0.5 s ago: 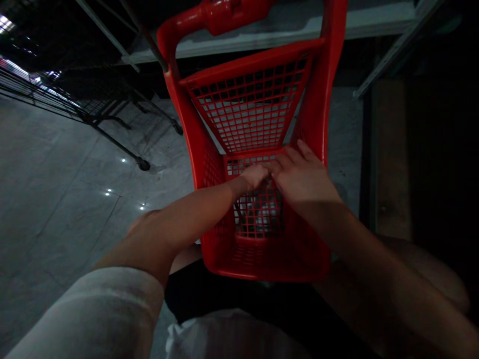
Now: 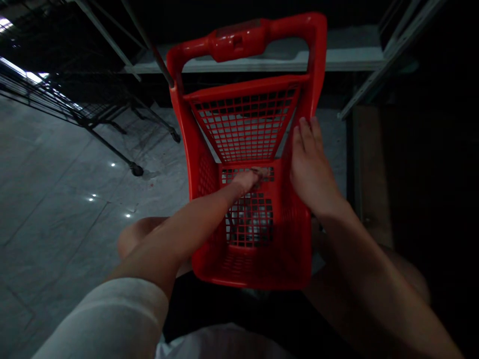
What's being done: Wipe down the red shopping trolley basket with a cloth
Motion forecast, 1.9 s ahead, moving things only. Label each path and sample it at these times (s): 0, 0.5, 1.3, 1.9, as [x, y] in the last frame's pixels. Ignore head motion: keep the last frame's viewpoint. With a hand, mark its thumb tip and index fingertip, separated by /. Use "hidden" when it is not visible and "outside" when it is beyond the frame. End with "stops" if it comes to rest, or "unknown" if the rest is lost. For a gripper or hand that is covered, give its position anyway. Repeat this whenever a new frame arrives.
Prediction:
brown cloth: hidden hidden [248, 172] [260, 175]
right hand: [298, 155]/[290, 123] [279, 162]/[277, 171] [278, 166]/[283, 181] [282, 166]/[284, 182]

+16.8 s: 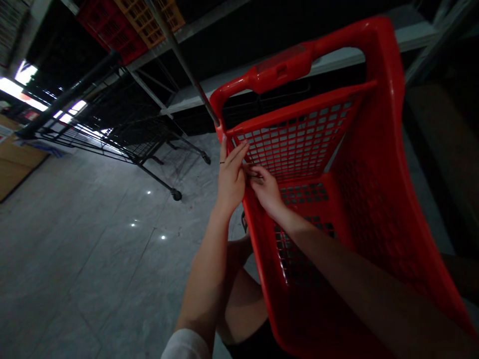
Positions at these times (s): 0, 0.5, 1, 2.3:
red shopping trolley: [314, 184] [317, 186] [311, 187] [306, 194]
brown cloth: [250, 174] [255, 195] [258, 197] [267, 215]
left hand: [237, 165]/[253, 145] [243, 169]/[261, 161] [244, 169]/[261, 168] [243, 170]/[261, 169]
right hand: [249, 182]/[247, 173] [257, 198]/[253, 195] [257, 199]/[256, 188] [264, 210]/[263, 206]

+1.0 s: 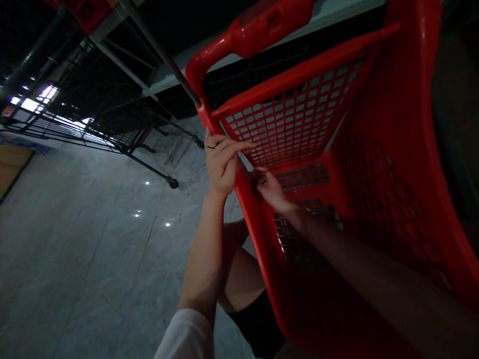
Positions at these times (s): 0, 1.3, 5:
red shopping trolley: [314, 165] [309, 173] [297, 168]
brown cloth: [256, 179] [265, 198] hidden
left hand: [237, 150]/[257, 147] [235, 150]/[257, 148] [243, 165]/[247, 136]
right hand: [255, 182]/[253, 170] [262, 193]/[261, 189] unknown

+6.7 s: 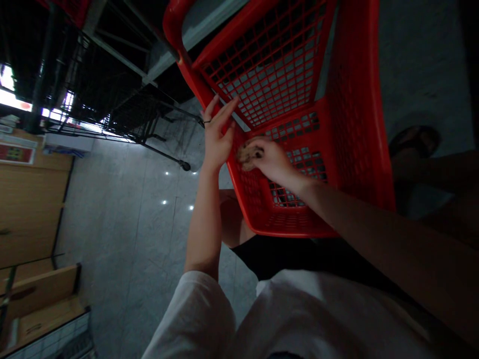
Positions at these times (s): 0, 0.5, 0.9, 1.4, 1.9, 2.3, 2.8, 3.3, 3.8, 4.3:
brown cloth: [247, 156] [253, 203] [256, 170] [258, 186] [271, 202] [256, 172] [268, 207] [263, 169] [269, 186] [277, 205]
right hand: [254, 161]/[243, 152] [259, 209]/[251, 212] [262, 170]/[253, 167] [263, 193]/[258, 191] [270, 196]/[264, 196] [254, 176]/[249, 171] [269, 207]/[269, 212] [265, 161]/[255, 160] unknown

